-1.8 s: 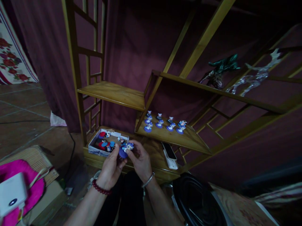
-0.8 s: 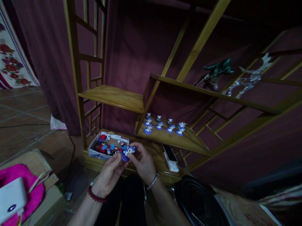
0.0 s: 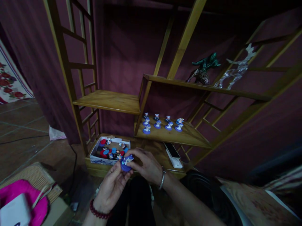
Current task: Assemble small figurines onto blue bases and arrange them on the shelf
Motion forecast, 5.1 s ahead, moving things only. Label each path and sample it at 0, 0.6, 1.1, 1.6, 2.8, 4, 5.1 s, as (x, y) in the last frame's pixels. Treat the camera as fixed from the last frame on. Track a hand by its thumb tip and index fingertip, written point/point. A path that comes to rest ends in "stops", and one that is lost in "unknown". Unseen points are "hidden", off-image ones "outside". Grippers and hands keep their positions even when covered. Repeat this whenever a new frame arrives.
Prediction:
small white and purple figurine on a round blue base: (126, 163) (126, 164) (130, 165) (135, 168) (135, 163) (132, 163) (131, 166)
left hand: (122, 163)/(124, 161) (122, 165)/(123, 162) (125, 166)/(125, 160) (131, 170)/(131, 163) (129, 168)/(129, 159) (126, 166)/(128, 159) (126, 167)/(128, 163)
right hand: (128, 163)/(124, 158) (128, 164)/(124, 158) (130, 167)/(127, 158) (136, 170)/(133, 161) (139, 165)/(135, 154) (137, 165)/(133, 155) (135, 168)/(129, 162)

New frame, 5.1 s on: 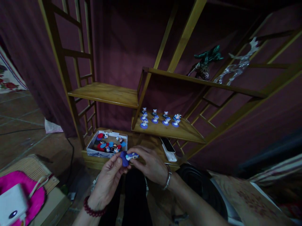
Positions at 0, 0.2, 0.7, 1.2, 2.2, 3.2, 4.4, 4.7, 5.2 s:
small white and purple figurine on a round blue base: (127, 158) (127, 158) (125, 158) (124, 158) (124, 166) (127, 169) (130, 166) (131, 168) (131, 162)
left hand: (122, 158)/(125, 154) (122, 159)/(125, 155) (121, 158)/(123, 158) (119, 158)/(123, 160) (121, 163)/(124, 165) (124, 168)/(126, 168) (127, 166)/(128, 166) (127, 167)/(129, 168) (127, 166)/(129, 165)
right hand: (132, 159)/(126, 153) (131, 159)/(125, 154) (129, 160)/(124, 155) (127, 159)/(122, 155) (127, 167)/(121, 165) (129, 168)/(125, 167) (132, 165)/(126, 161) (133, 166)/(127, 163) (133, 163)/(128, 159)

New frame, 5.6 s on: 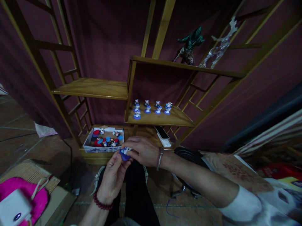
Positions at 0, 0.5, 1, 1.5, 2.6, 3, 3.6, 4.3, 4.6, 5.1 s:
small white and purple figurine on a round blue base: (125, 153) (128, 144) (136, 138) (144, 136) (154, 119) (153, 115) (151, 114) stops
left hand: (121, 154)/(123, 153) (125, 148)/(125, 144) (134, 143)/(134, 139) (143, 139)/(142, 135) (155, 126)/(153, 121) (154, 125)/(155, 118) (151, 123)/(153, 117) (152, 122)/(156, 118) (151, 123)/(154, 118) (149, 125)/(152, 117)
right hand: (127, 152)/(120, 150) (130, 147)/(127, 136) (138, 143)/(137, 140) (144, 142)/(144, 135) (153, 124)/(154, 120) (153, 119)/(154, 116) (151, 118)/(152, 115) (153, 118)/(151, 116) (153, 118)/(151, 116) (158, 118)/(154, 111)

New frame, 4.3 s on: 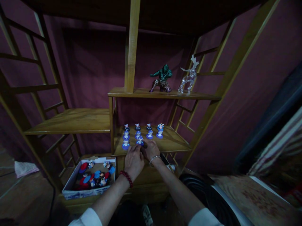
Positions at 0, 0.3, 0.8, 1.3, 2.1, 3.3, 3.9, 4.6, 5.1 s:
left hand: (139, 153)/(143, 146) (138, 153)/(142, 146) (137, 156)/(140, 146) (137, 159)/(139, 146) stops
right hand: (142, 145)/(140, 142) (141, 145)/(140, 142) (147, 144)/(143, 137) (142, 132)/(139, 128) (138, 135)/(134, 132) (137, 134)/(133, 130) (127, 134)/(123, 129) (126, 136)/(123, 132) (126, 135)/(122, 132)

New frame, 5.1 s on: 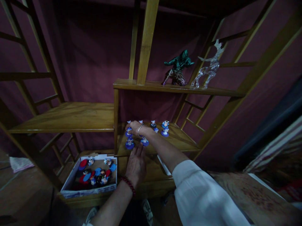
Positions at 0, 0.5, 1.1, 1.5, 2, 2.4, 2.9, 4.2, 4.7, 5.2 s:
right hand: (129, 133)/(125, 130) (140, 123)/(137, 118) (151, 143)/(148, 137) (148, 146)/(147, 139) (148, 147)/(147, 139) (148, 147)/(147, 139) (149, 147)/(147, 140) (152, 142)/(143, 140) (153, 142)/(143, 139) (153, 145)/(147, 141)

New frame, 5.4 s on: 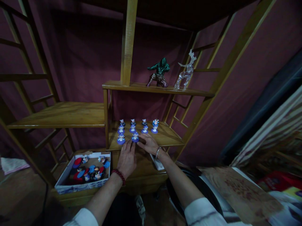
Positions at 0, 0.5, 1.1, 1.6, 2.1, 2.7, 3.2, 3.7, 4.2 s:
left hand: (133, 154)/(136, 143) (134, 154)/(136, 142) (134, 155)/(137, 143) (132, 155)/(136, 143) (130, 163)/(135, 148) (119, 181)/(125, 166) (125, 174)/(132, 162) (130, 160)/(136, 149) (133, 158)/(137, 147)
right hand: (138, 142)/(136, 137) (137, 142)/(137, 137) (137, 142)/(137, 137) (138, 142)/(137, 136) (143, 144)/(140, 141) (126, 170)/(120, 167) (144, 152)/(141, 148) (145, 135)/(148, 129) (143, 132)/(146, 129)

